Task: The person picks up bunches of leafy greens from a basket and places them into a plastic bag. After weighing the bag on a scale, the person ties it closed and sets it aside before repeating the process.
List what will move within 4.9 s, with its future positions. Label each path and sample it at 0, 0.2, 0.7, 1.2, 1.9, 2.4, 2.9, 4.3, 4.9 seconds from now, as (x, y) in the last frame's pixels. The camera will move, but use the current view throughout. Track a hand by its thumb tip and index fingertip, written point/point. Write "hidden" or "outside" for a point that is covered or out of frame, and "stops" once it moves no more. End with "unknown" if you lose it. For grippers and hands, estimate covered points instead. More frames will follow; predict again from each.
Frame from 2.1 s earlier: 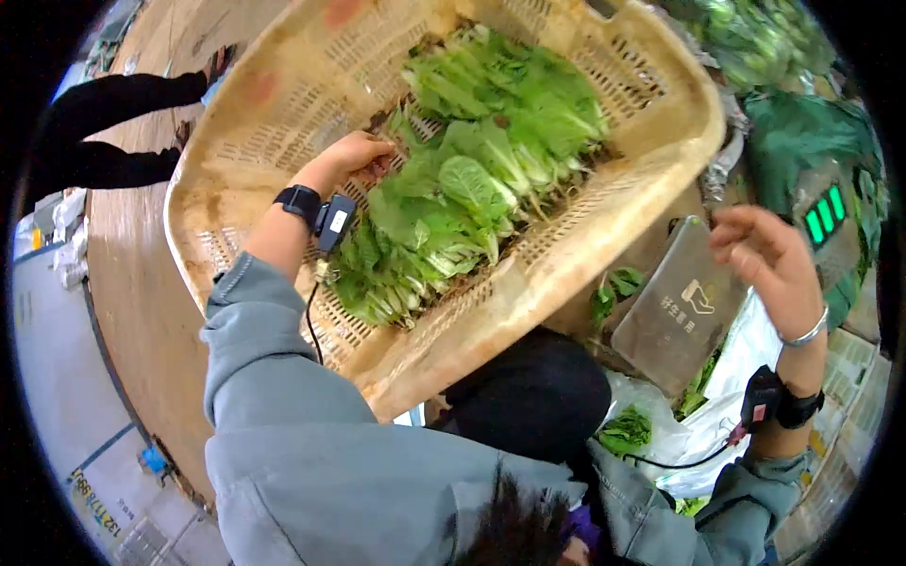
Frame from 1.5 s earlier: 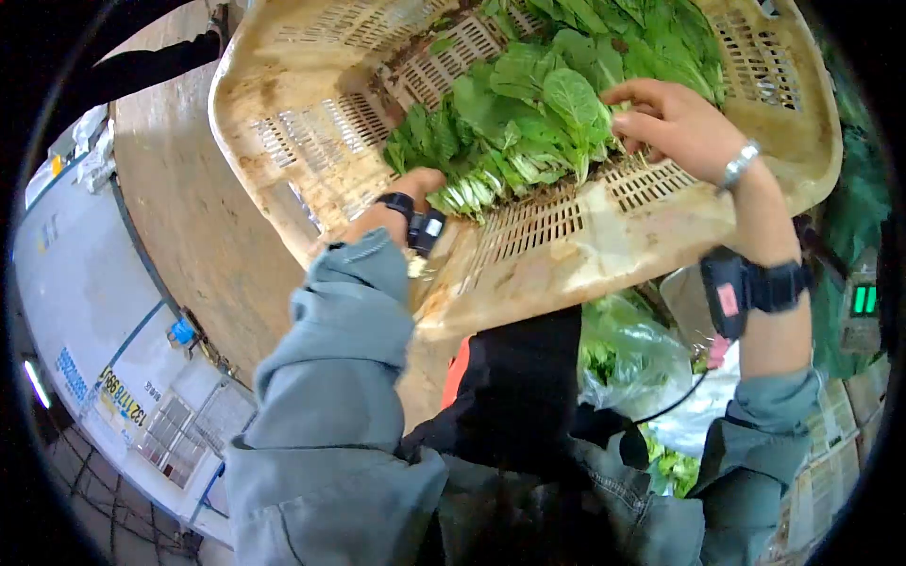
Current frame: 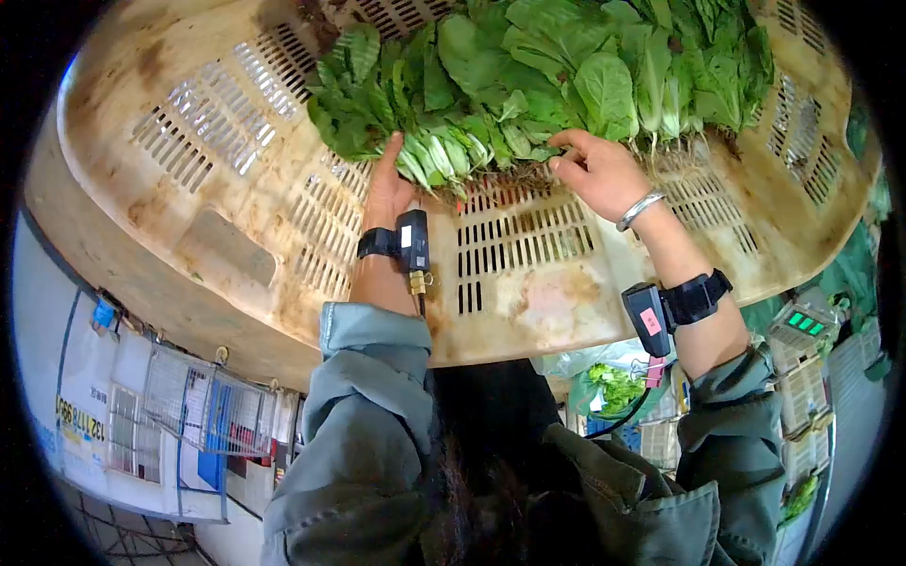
bunch of leafy greens: (396, 110) (390, 107) (403, 106) (404, 97) (388, 96) (397, 103) (393, 97) (294, 116) (593, 381)
left hand: (401, 129)/(415, 126) (405, 125)/(408, 123) (398, 130)/(422, 124) (366, 128)/(410, 112) (373, 123)/(405, 113) (362, 131)/(393, 125) (348, 123)/(379, 115) (203, 297)/(253, 252) (598, 497)/(604, 466)
right hand: (555, 160)/(557, 144) (536, 163)/(544, 148) (474, 141)/(496, 132) (443, 120)/(499, 111) (408, 142)/(464, 125) (514, 125)/(537, 144) (479, 98)/(476, 126) (290, 315)/(336, 183) (548, 473)/(580, 445)

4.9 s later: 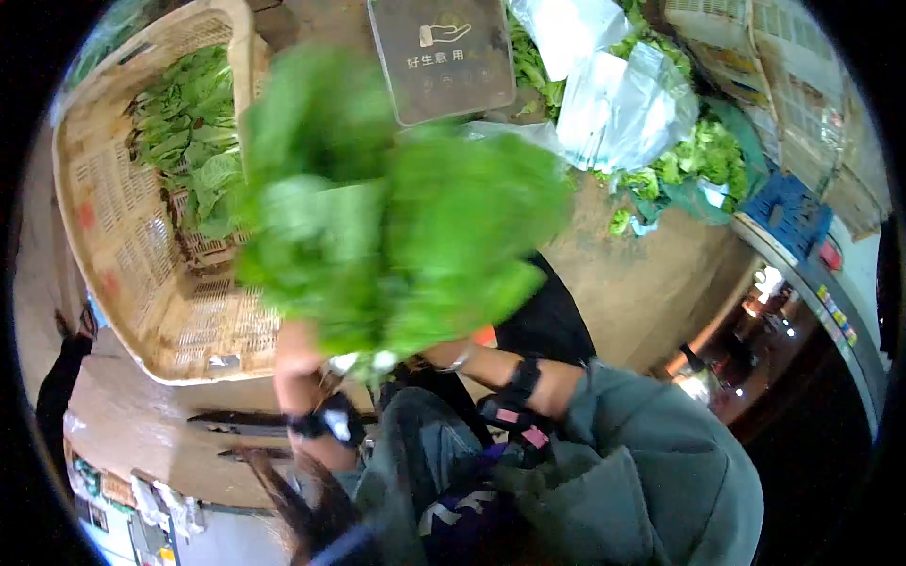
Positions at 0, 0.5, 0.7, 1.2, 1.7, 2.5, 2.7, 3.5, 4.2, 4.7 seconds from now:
bunch of leafy greens: (382, 233) (479, 172) (452, 191) (463, 187) (473, 191) (482, 195) (482, 197) (476, 202) (471, 190) (473, 191)
clear plastic bag: (517, 141) (517, 141) (517, 141) (483, 184) (489, 183) (483, 179) (501, 177) (485, 187) (487, 180) (499, 183)
left hand: (342, 330)/(341, 297) (461, 188)/(460, 176) (438, 194)/(432, 179) (425, 188)/(421, 167) (465, 204)/(435, 169) (463, 202)/(452, 177) (465, 191)/(453, 166) (395, 238)/(396, 233) (431, 261)/(438, 261) (436, 223)/(425, 213)
right hand: (389, 341)/(390, 292) (450, 218)/(446, 208) (424, 237)/(422, 236) (522, 222)/(522, 226) (529, 219)/(540, 204) (600, 181)/(587, 159) (632, 203)/(627, 186) (464, 232)/(435, 209) (458, 205)/(432, 197) (522, 202)/(518, 173)

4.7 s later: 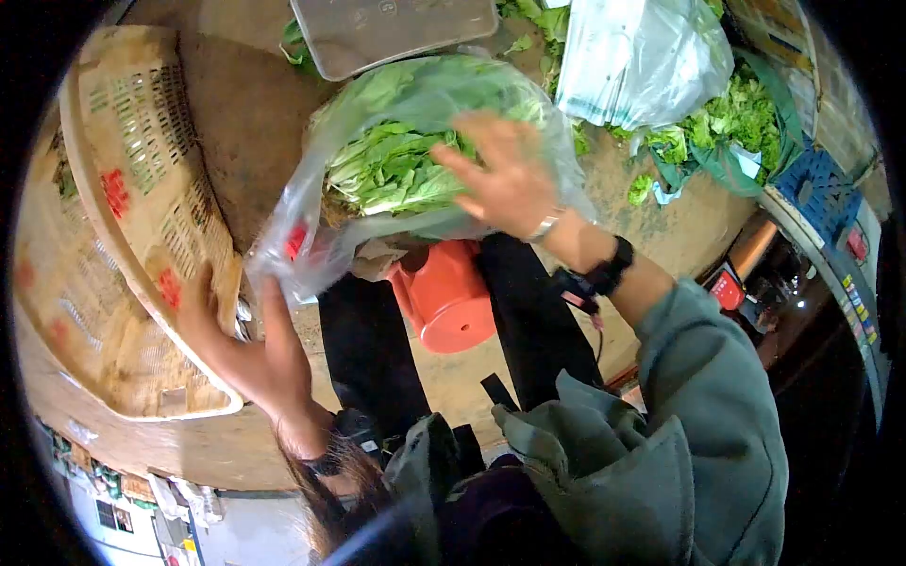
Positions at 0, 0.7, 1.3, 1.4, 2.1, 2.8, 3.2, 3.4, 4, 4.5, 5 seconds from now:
bunch of leafy greens: (403, 170) (484, 152) (409, 130) (445, 127) (380, 130) stops
bunch of leafy greens: hidden hidden hidden hidden (66, 291) (141, 213) (130, 216) (122, 222) (108, 229) (98, 337) (89, 451)
clear plastic bag: (425, 158) (556, 138) (571, 118) (558, 113) (401, 122) (372, 170) stops
left hand: (279, 272)/(249, 260) (475, 184)/(468, 181) (463, 156)/(472, 130) (472, 147)/(481, 120) (367, 165)/(299, 96) (174, 212)/(192, 214) (149, 238)/(166, 217) (135, 249)/(154, 226) (116, 256)/(131, 235) (124, 381)/(131, 359) (122, 475)/(125, 453)
right hand: (492, 181)/(480, 132) (669, 174)/(649, 156) (640, 135)/(626, 111) (632, 140)/(629, 107) (499, 103)/(502, 50) (129, 192)/(136, 160) (122, 205)/(134, 146) (115, 216)/(133, 155) (107, 229)/(131, 170) (102, 352)/(115, 314) (131, 522)/(115, 451)

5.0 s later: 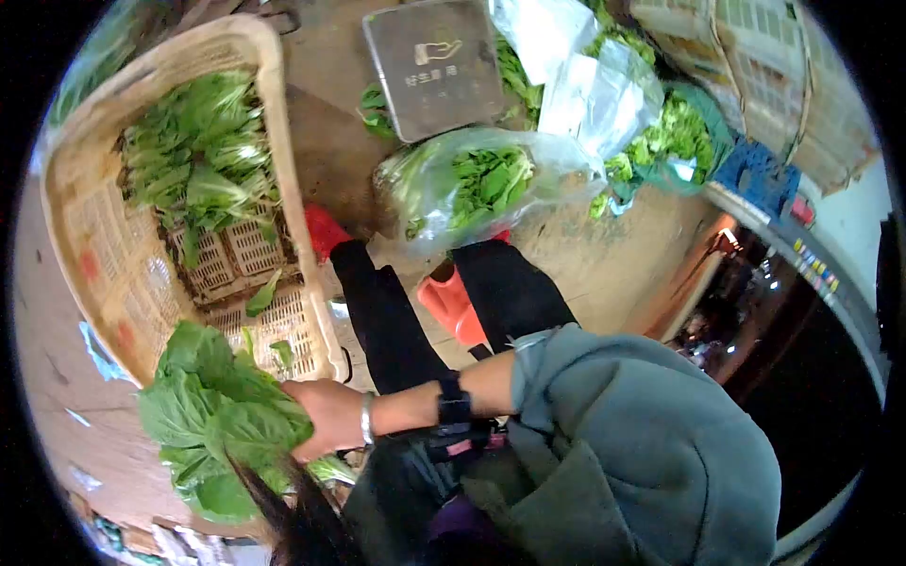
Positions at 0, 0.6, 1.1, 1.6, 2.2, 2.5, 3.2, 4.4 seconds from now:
bunch of leafy greens: (226, 417) (567, 201) (505, 178) (457, 202) (485, 191) (476, 206) (457, 201) (453, 184)
clear plastic bag: (481, 184) (481, 184) (481, 184) (481, 184) (511, 180) (527, 179) (479, 188) (438, 193)
left hand: (241, 453)/(236, 437) (526, 252)/(496, 225) (479, 191)/(474, 170) (432, 209)/(430, 161) (468, 222)/(472, 180) (456, 221)/(476, 188) (408, 221)/(384, 222) (407, 247)/(398, 228)
right hand: (310, 453)/(295, 390) (582, 265)/(577, 246) (467, 246)/(461, 236) (438, 258)/(430, 248) (507, 244)/(509, 239) (576, 192)/(586, 171) (466, 209)/(444, 175) (472, 222)/(451, 198)

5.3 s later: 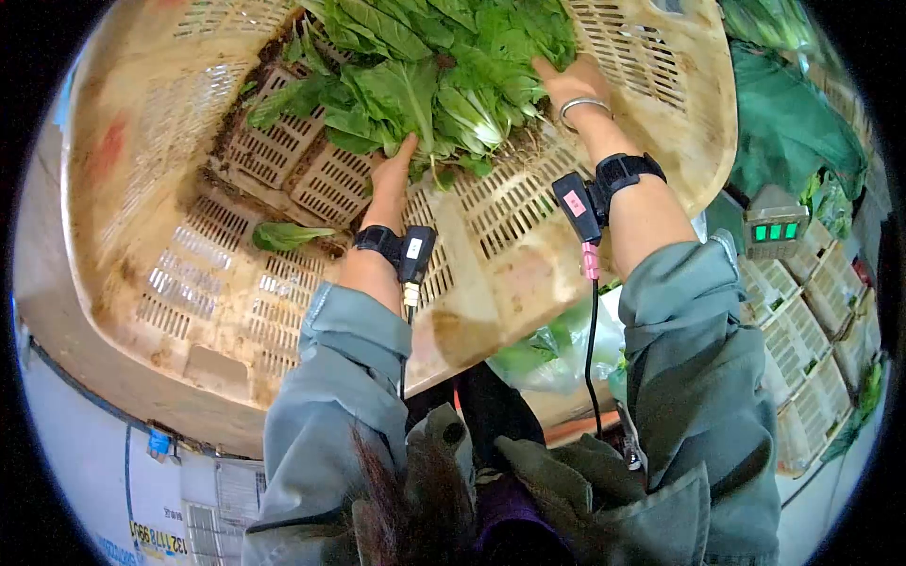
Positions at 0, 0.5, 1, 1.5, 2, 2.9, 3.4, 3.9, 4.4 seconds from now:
bunch of leafy greens: (467, 92) (461, 85) (456, 86) (445, 92) (444, 80) (444, 94) (445, 83) (438, 84) (426, 100)
left hand: (414, 127)/(403, 148) (405, 106)/(405, 121) (389, 106)/(392, 116) (390, 95)/(409, 99) (380, 85)/(412, 80) (395, 102)/(427, 104) (408, 93)/(427, 93) (404, 99)/(421, 92) (380, 127)/(410, 120)
right hand: (533, 52)/(572, 65) (520, 53)/(562, 57) (499, 67)/(544, 68) (489, 49)/(502, 59) (489, 47)/(485, 62) (485, 53)/(530, 63) (484, 53)/(493, 58) (468, 65)/(466, 74) (461, 85)/(468, 92)

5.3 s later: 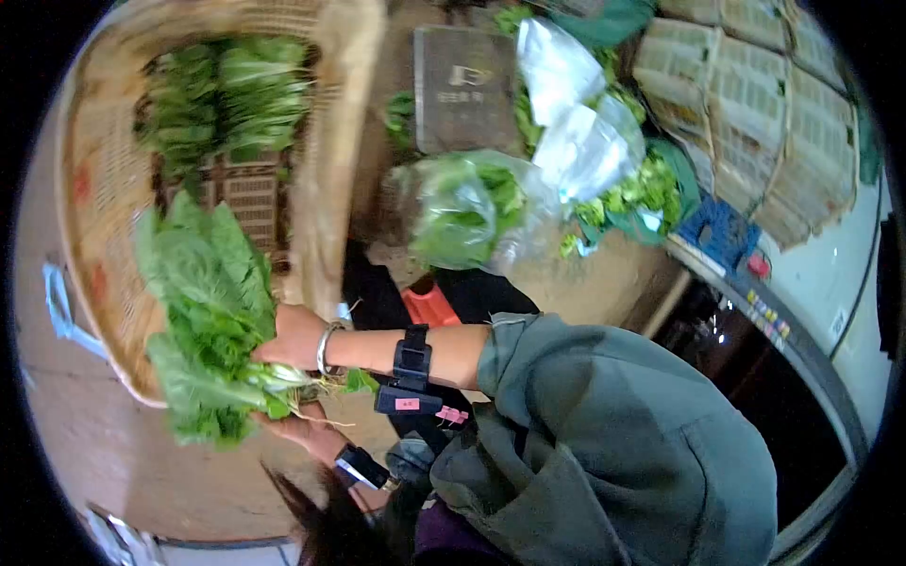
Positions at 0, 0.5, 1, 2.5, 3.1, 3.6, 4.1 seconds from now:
bunch of leafy greens: (219, 325) (597, 264) (529, 207) (544, 208) (509, 203) (519, 210) (501, 206)
clear plastic bag: (474, 209) (474, 209) (474, 209) (543, 213) (542, 209) (566, 210) (560, 209)
left hand: (254, 401)/(264, 372) (550, 318)/(537, 303) (522, 231)/(513, 224) (568, 219)/(568, 195) (515, 202)/(522, 166) (536, 214)/(537, 184) (524, 225)/(535, 212)
right hand: (267, 352)/(283, 335) (606, 289)/(597, 269) (537, 197)/(530, 201) (576, 227)/(577, 217) (574, 213)/(568, 215) (599, 216)/(585, 210) (603, 240)/(585, 233)

